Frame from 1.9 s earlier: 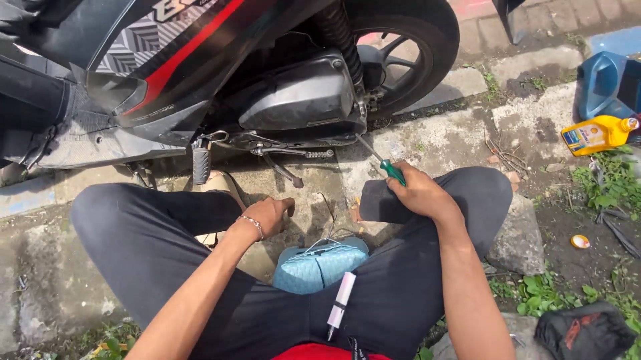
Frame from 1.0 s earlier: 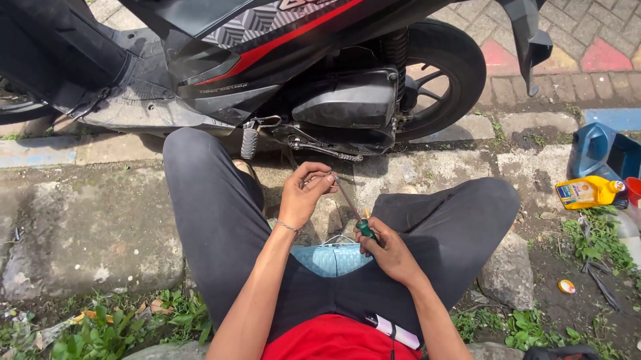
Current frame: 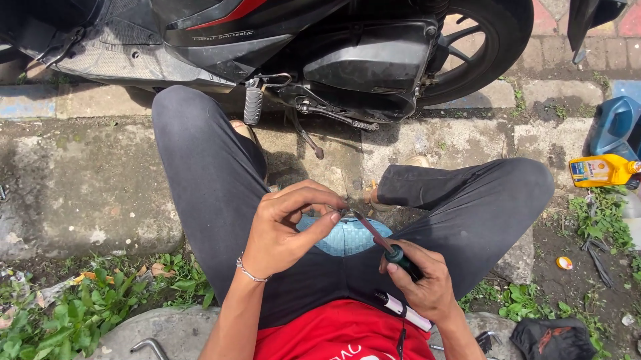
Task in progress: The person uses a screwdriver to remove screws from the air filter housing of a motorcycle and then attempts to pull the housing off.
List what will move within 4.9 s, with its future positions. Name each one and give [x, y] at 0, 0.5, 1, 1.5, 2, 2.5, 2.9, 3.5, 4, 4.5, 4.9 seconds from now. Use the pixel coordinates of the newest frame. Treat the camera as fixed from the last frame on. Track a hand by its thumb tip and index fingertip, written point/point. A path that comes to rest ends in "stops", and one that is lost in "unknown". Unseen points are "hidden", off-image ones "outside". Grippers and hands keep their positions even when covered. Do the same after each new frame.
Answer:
green-handled screwdriver: [389, 248] [378, 262] [380, 254] [388, 248] [390, 247] [389, 244] [381, 239] [363, 170] [357, 142] [358, 132] [359, 132]
small metal screw: [348, 211] [329, 232] [331, 216] [337, 209] [341, 209] [338, 207] [338, 195] hidden hidden hidden hidden
left hand: [338, 213]/[340, 208] [322, 229]/[331, 226] [319, 214]/[330, 213] [328, 207]/[338, 203] [333, 207]/[342, 204] [330, 205]/[342, 202] [329, 197]/[343, 189] [373, 142]/[372, 117] [365, 115]/[357, 93] [362, 115]/[354, 97] [361, 115]/[356, 100]
right hand: [387, 263]/[381, 247] [378, 277]/[371, 256] [382, 270]/[377, 248] [390, 265]/[384, 242] [394, 264]/[390, 240] [394, 263]/[392, 233] [385, 258]/[386, 237] [358, 179]/[358, 172] [354, 153]/[364, 140] [354, 146]/[365, 132] [354, 144]/[365, 130]

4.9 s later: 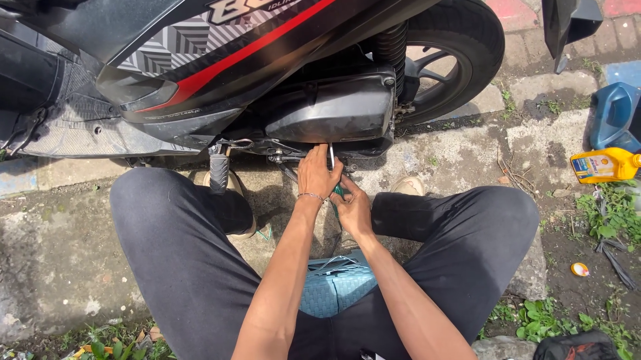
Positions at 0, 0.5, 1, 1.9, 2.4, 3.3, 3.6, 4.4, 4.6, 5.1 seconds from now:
green-handled screwdriver: [335, 180] [338, 182] [336, 186] [295, 249] [301, 271] [323, 202] [322, 201] [316, 211] [318, 213] [322, 198]
left hand: [335, 161]/[328, 146] [336, 163]/[330, 144] [338, 166]/[333, 144] [291, 195]/[290, 189] [311, 214]/[311, 207] [313, 154]/[308, 151] [315, 153]/[311, 150] [311, 164]/[307, 161] [314, 166]/[309, 163] [315, 151]/[310, 150]
right hand: [331, 194]/[342, 176] [333, 192]/[342, 173] [331, 189]/[339, 173] [325, 178]/[315, 167] [323, 151]/[330, 133] [367, 144]/[355, 136] stops

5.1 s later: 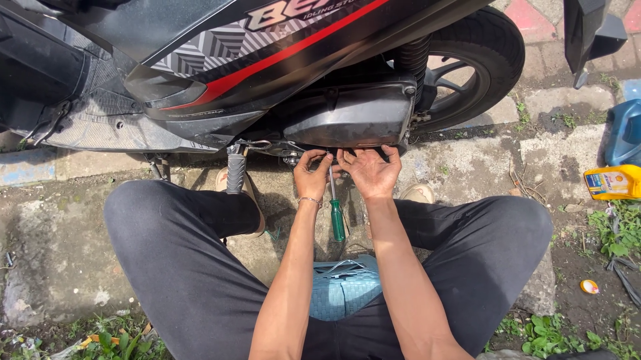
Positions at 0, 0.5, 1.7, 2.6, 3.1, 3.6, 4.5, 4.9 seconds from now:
green-handled screwdriver: [335, 201] [334, 185] [342, 187] [344, 190] [329, 196] [307, 245] [272, 265] [271, 270]
left hand: [330, 154]/[324, 152] [336, 143]/[332, 138] [341, 140]/[340, 140] [336, 142]/[333, 140] [333, 146]/[330, 142] [332, 186]/[334, 190] [335, 241]/[321, 242] [327, 233]/[318, 227]
right hand: [383, 148]/[367, 139] [385, 151]/[375, 136] [358, 151]/[356, 146] [349, 147]/[345, 148] [338, 146]/[338, 148] [342, 151]/[341, 148] [340, 145]/[338, 149] [337, 157]/[347, 154]

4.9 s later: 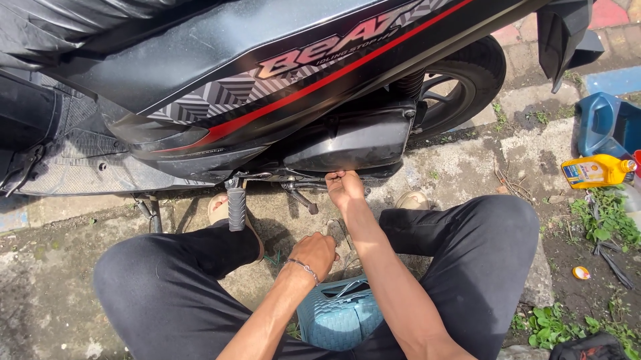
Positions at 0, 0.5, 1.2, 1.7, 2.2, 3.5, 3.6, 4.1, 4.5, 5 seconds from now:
green-handled screwdriver: [284, 305] [282, 310] [304, 324] [307, 306] [317, 306] [312, 336] [312, 340] [314, 327] stops
left hand: [336, 258]/[325, 252] [316, 303]/[344, 296] [356, 321]/[357, 328] [336, 303]/[344, 293] [352, 309]/[354, 295] [365, 343]/[361, 344] [359, 342]/[351, 344] [360, 335]/[356, 337] [362, 333]/[354, 340] [356, 330]/[352, 340]
right hand: [335, 177]/[345, 173] [334, 166]/[339, 176] [333, 171]/[341, 177] [333, 163]/[338, 181] [333, 167]/[336, 178] [339, 166]/[341, 171] stops

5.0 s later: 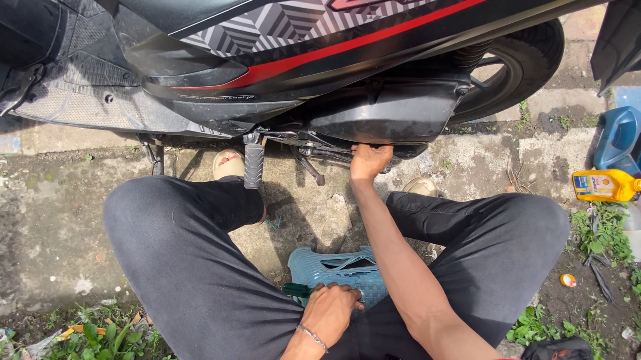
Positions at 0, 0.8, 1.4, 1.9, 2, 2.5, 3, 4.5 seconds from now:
right hand: [359, 142]/[370, 142] [360, 143]/[371, 153] [357, 147]/[369, 157] [357, 142]/[362, 150] [356, 143]/[364, 153] [355, 147]/[371, 152] [358, 143]/[359, 153] [358, 145]/[364, 155]

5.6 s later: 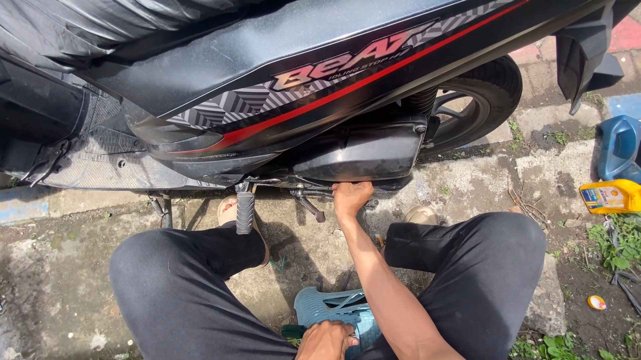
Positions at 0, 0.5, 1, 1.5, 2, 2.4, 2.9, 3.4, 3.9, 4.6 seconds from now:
green-handled screwdriver: [311, 332] [312, 336] [314, 332] [311, 331] [341, 291] [370, 254] [377, 237] [356, 217] [353, 214] [355, 212]
left hand: [357, 339]/[339, 345] [356, 340]/[338, 343] [379, 340]/[352, 345] [373, 338]/[346, 340] [373, 294]/[376, 296] [357, 210]/[370, 219] [337, 180]/[333, 169] [336, 170]/[330, 165] stops
right hand: [342, 175]/[338, 179] [329, 179]/[352, 168] [338, 153]/[358, 139] [318, 157]/[363, 132] [380, 295]/[350, 270] [367, 276]/[371, 251] [382, 259]/[379, 266] [356, 237]/[352, 243] [351, 230]/[348, 239] [355, 230]/[352, 238]

